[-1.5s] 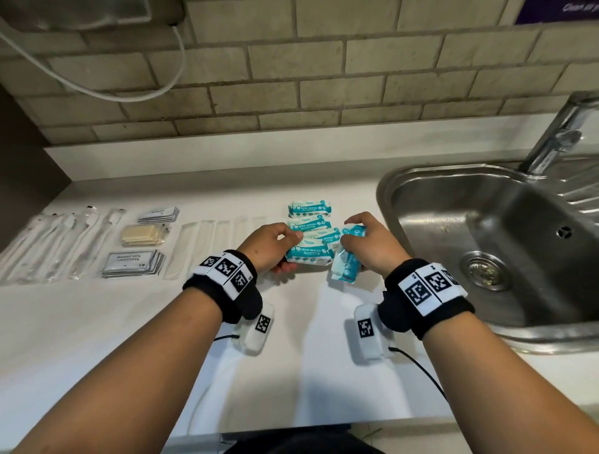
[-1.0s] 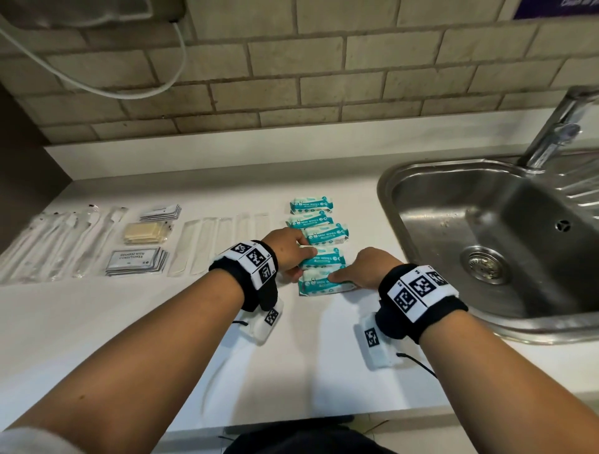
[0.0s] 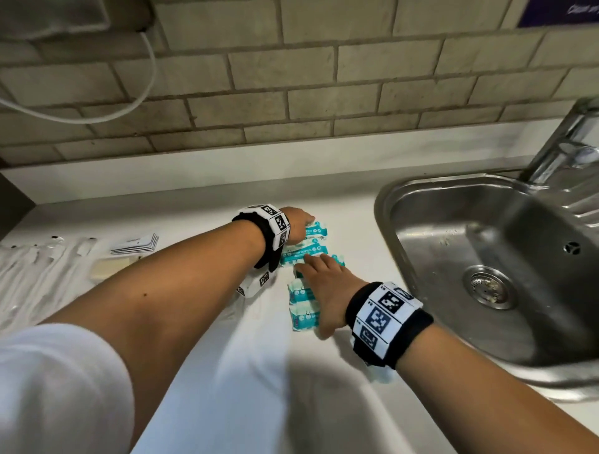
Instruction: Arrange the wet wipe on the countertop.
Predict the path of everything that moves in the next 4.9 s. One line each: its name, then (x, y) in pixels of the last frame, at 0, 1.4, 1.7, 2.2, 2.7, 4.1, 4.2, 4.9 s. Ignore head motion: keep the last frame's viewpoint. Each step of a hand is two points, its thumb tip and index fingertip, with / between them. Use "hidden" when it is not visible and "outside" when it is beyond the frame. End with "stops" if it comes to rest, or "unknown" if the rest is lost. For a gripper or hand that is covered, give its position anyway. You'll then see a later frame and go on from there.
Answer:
teal mini wet wipe pack: (314, 230) (292, 226) (290, 225) (291, 225) (295, 226) stops
teal mini wet wipe pack: (305, 251) (293, 242) (292, 242) (293, 242) (295, 241) (296, 242) (296, 242) (301, 243)
teal mini wet wipe pack: (328, 262) (312, 258) (312, 258) (312, 258) (312, 258) (300, 259) stops
teal mini wet wipe pack: (301, 291) (305, 279) (305, 279) (305, 279) (305, 279) (305, 279) (305, 279) (289, 278)
teal mini wet wipe pack: (307, 315) (314, 303) (314, 303) (314, 303) (314, 303) (314, 303) (314, 303) (294, 302)
left hand: (300, 227)/(312, 213) (279, 243)/(279, 227) (281, 241)/(280, 220) (282, 240)/(280, 222) (281, 241)/(275, 241) (289, 277)/(283, 262) (288, 275)/(283, 261) (296, 249)/(291, 219)
right hand: (322, 333)/(298, 262) (307, 230)/(308, 223) (305, 230)/(303, 223) (305, 232)/(307, 227) (313, 239)/(322, 233) (312, 273)/(313, 258) (306, 285)/(305, 266) (300, 318)/(286, 283)

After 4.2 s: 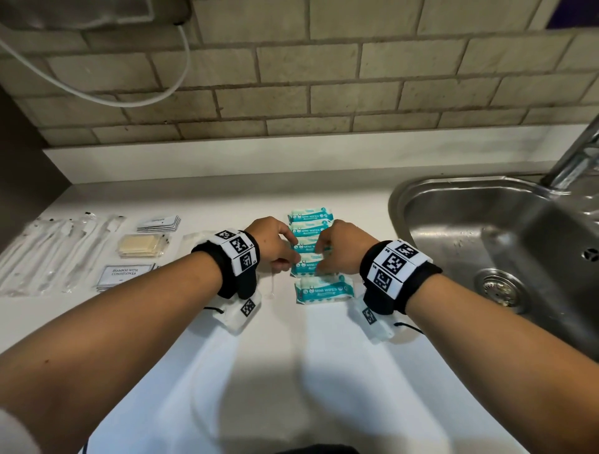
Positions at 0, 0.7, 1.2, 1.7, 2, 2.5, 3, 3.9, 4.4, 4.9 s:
teal mini wet wipe pack: (324, 290) (304, 286) (316, 286) stops
left hand: (301, 260)/(296, 247) (310, 236)/(306, 209) (289, 201)/(288, 202) (295, 217)/(290, 222) (297, 218)/(292, 219) (296, 218)/(291, 218) (299, 242)/(291, 251) (308, 256)/(302, 257) (306, 278)/(301, 264) (305, 276)/(295, 266)
right hand: (317, 269)/(317, 253) (310, 300)/(298, 267) (298, 236)/(310, 237) (320, 225)/(328, 222) (321, 226)/(328, 220) (321, 225)/(326, 218) (318, 248)/(332, 244) (316, 262)/(327, 258) (316, 275)/(329, 261) (316, 276)/(328, 264)

